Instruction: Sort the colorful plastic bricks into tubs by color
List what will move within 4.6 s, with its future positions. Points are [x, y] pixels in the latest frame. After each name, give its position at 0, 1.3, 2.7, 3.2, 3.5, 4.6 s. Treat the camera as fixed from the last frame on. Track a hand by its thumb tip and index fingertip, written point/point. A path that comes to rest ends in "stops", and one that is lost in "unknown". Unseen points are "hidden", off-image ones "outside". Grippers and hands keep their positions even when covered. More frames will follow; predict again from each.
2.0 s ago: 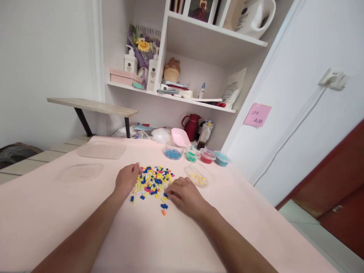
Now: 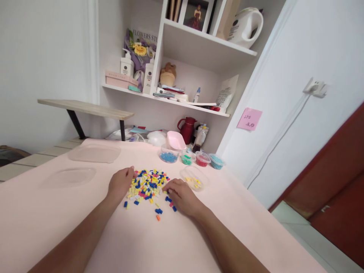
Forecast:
small yellow plastic brick: [164, 191] [198, 168] hidden hidden hidden hidden
right hand: [172, 192]/[163, 191] [198, 170]/[194, 164] [169, 202]/[153, 201] [156, 209]/[149, 207] [154, 214]/[147, 212] [179, 181]/[174, 170]

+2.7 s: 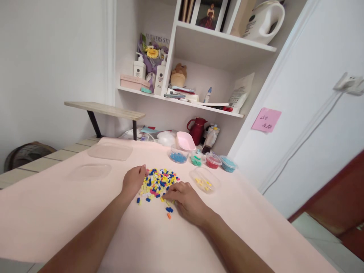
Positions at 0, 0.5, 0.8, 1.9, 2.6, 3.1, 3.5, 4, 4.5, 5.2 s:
right hand: [180, 201]/[164, 199] [167, 206]/[161, 204] [166, 212]/[159, 209] [190, 181]/[184, 170] [182, 187]/[172, 185] [186, 188]/[177, 183] [188, 186]/[178, 180] [181, 186]/[172, 182] [181, 187]/[171, 186] [215, 169]/[207, 162]

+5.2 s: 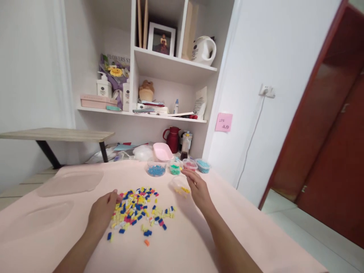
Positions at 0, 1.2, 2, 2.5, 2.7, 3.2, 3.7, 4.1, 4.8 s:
small yellow plastic brick: hidden hidden hidden hidden [155, 206] [163, 190] [190, 173] [193, 171] hidden
right hand: [188, 178]/[180, 172] [163, 213]/[150, 212] [163, 208]/[156, 210] [163, 206]/[158, 208] [157, 206]/[156, 208] [166, 191]/[164, 192] [192, 172]/[190, 177] [195, 170]/[193, 177] [193, 174]/[191, 174]

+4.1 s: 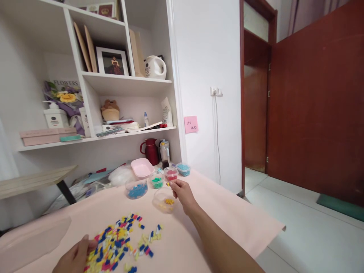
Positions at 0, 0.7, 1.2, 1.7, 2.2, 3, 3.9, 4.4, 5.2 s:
right hand: [170, 182]/[171, 189] [170, 186]/[168, 186] [166, 192]/[161, 189] [130, 255]/[121, 250] [145, 232]/[136, 238] [139, 237]/[131, 245] [148, 232]/[138, 237] [148, 237]/[135, 248] [151, 216]/[143, 216]

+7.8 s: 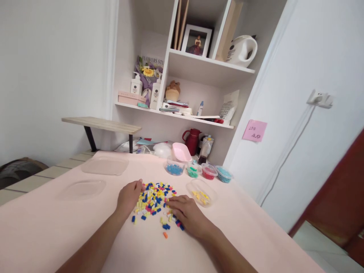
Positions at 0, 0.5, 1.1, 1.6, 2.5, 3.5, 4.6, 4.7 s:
right hand: [174, 210]/[165, 204] [179, 200]/[170, 196] [179, 198]/[173, 197] [172, 203]/[166, 202] [204, 186]/[201, 179] [178, 200]/[171, 198] [203, 183]/[200, 178] [191, 189]/[186, 187]

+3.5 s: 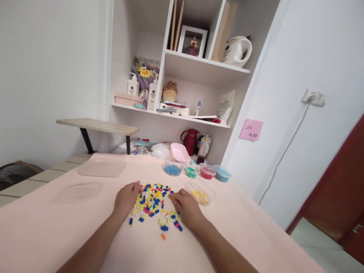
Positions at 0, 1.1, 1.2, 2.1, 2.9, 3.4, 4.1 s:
small yellow plastic brick: hidden hidden hidden [164, 207] [201, 179] hidden hidden
left hand: [139, 183]/[142, 193] [140, 183]/[142, 193] [140, 183]/[142, 193] [140, 183]/[142, 193] [141, 181]/[141, 192] [141, 183]/[142, 192] [142, 182]/[143, 184]
right hand: [176, 201]/[169, 199] [201, 183]/[198, 178] [189, 190]/[184, 187] [169, 211]/[162, 211] [204, 181]/[199, 181] [204, 180]/[194, 174] [170, 198]/[161, 194]

